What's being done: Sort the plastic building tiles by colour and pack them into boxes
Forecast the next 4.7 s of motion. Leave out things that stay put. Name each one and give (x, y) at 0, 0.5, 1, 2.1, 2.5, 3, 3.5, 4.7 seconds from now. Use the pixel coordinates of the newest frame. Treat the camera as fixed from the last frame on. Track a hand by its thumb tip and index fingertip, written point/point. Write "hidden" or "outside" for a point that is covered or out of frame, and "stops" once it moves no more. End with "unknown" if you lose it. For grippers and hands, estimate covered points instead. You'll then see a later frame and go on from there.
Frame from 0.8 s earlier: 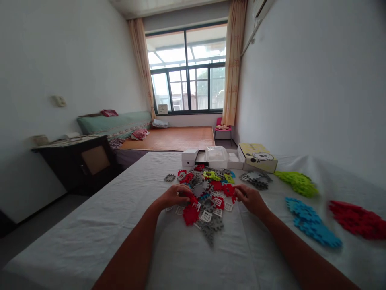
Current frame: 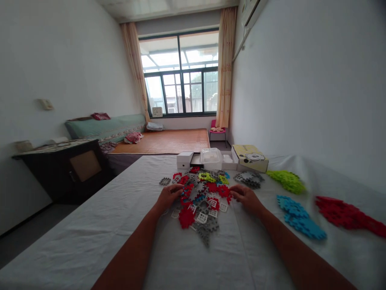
red open-centre tile: (230, 196) (299, 183) hidden hidden hidden hidden hidden hidden
red toothed tile: hidden hidden hidden (220, 192) (310, 190) hidden hidden hidden
red square frame tile: hidden hidden hidden hidden (193, 193) (195, 195) (222, 193) (363, 208)
solid red square tile: (186, 217) (186, 217) (186, 217) (186, 217) (186, 217) (186, 217) (187, 216) (189, 192)
left hand: (184, 191)/(185, 187) (184, 189)/(184, 186) (190, 193)/(192, 189) (183, 190)/(185, 189) (188, 192)/(189, 187) (190, 194)/(192, 191) (185, 220)/(192, 207) (190, 192)/(189, 194)
right hand: (231, 193)/(229, 192) (303, 184)/(304, 185) (241, 192)/(238, 188) (223, 193)/(222, 192) (317, 194)/(318, 192) (231, 195)/(227, 192) (222, 191)/(221, 191) (383, 206)/(377, 210)

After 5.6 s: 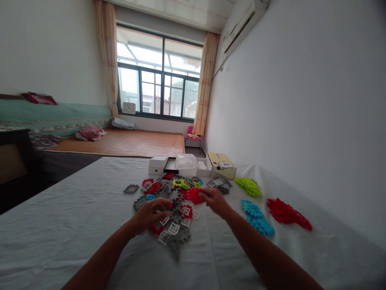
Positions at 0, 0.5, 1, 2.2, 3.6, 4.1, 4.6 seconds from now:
solid red square tile: (194, 195) (264, 177) hidden hidden hidden hidden hidden
left hand: (169, 213)/(171, 206) (161, 200)/(163, 198) (146, 194)/(150, 190) (163, 202)/(165, 202) (162, 208)/(171, 204) (160, 209)/(169, 206) (169, 224)/(173, 208)
right hand: (202, 193)/(200, 195) (267, 177)/(269, 178) (278, 193)/(276, 191) (221, 179)/(221, 178) unknown

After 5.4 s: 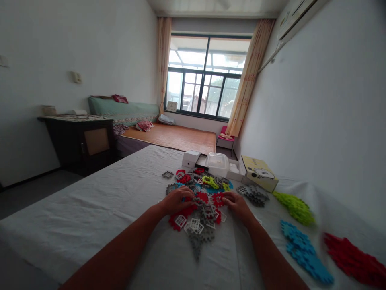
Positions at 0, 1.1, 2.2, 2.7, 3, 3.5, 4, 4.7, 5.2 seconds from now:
red lattice tile: (218, 199) (371, 248) hidden hidden hidden hidden hidden hidden hidden
grey frame tile: hidden hidden (209, 206) (228, 190) (256, 192) hidden hidden hidden hidden
grey toothed frame tile: hidden hidden hidden (208, 213) (208, 213) (210, 212) (220, 200) (259, 193) hidden
left hand: (195, 205)/(195, 202) (194, 198)/(195, 194) (197, 202)/(200, 202) (195, 200)/(200, 199) (194, 202)/(200, 202) stops
right hand: (222, 199)/(221, 197) (384, 246)/(384, 251) (213, 202)/(209, 199) (235, 190)/(236, 190) (266, 191)/(267, 191) (211, 218)/(209, 203) (222, 210)/(222, 196) (259, 193)/(265, 189) (245, 194)/(242, 193)

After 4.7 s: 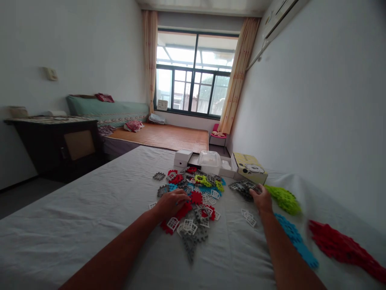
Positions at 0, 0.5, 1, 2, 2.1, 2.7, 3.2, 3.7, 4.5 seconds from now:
red tile with white window: (208, 213) (208, 213) (208, 213) (219, 197) (230, 197) hidden hidden hidden hidden
white window tile: hidden hidden hidden hidden hidden hidden hidden (216, 213) (225, 211)
left hand: (185, 202)/(191, 202) (184, 202)/(190, 202) (191, 208)/(194, 207) (186, 201)/(189, 202) (186, 201)/(189, 202) (185, 200)/(189, 200) (186, 204)/(189, 202) (189, 202)/(192, 203) (190, 202)/(188, 206)
right hand: (250, 188)/(256, 184) (237, 190)/(235, 189) (212, 223)/(205, 206) (218, 202)/(219, 191) (229, 201)/(229, 190) (320, 217)/(321, 213) (203, 216)/(202, 208) (234, 201)/(231, 201) (223, 212)/(220, 211)

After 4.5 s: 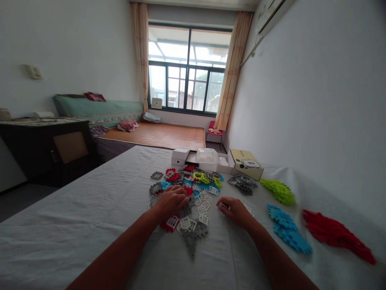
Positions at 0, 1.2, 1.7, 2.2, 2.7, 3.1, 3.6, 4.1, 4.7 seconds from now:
white window tile: hidden hidden (213, 211) (213, 211) (233, 202) hidden hidden hidden hidden
right hand: (222, 207)/(219, 207) (209, 216)/(200, 211) (238, 197)/(234, 196) (213, 218)/(208, 211) (229, 198)/(229, 201) (218, 201)/(213, 193) (211, 211)/(208, 212) (216, 209)/(213, 206) (211, 222)/(202, 215)

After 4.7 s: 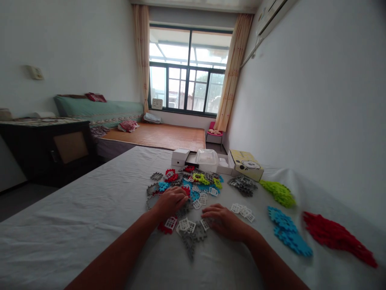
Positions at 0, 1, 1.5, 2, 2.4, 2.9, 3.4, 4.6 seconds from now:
white window tile: (205, 224) (206, 224) (217, 216) (236, 209) hidden hidden hidden hidden
white window tile: hidden hidden hidden hidden hidden (208, 207) (208, 208) (230, 206)
right hand: (211, 224)/(202, 217) (215, 224)/(198, 217) (214, 222)/(207, 218) (234, 200)/(234, 203) (204, 210)/(202, 196) (210, 213)/(205, 211) (230, 200)/(230, 204) (232, 205)/(228, 207)

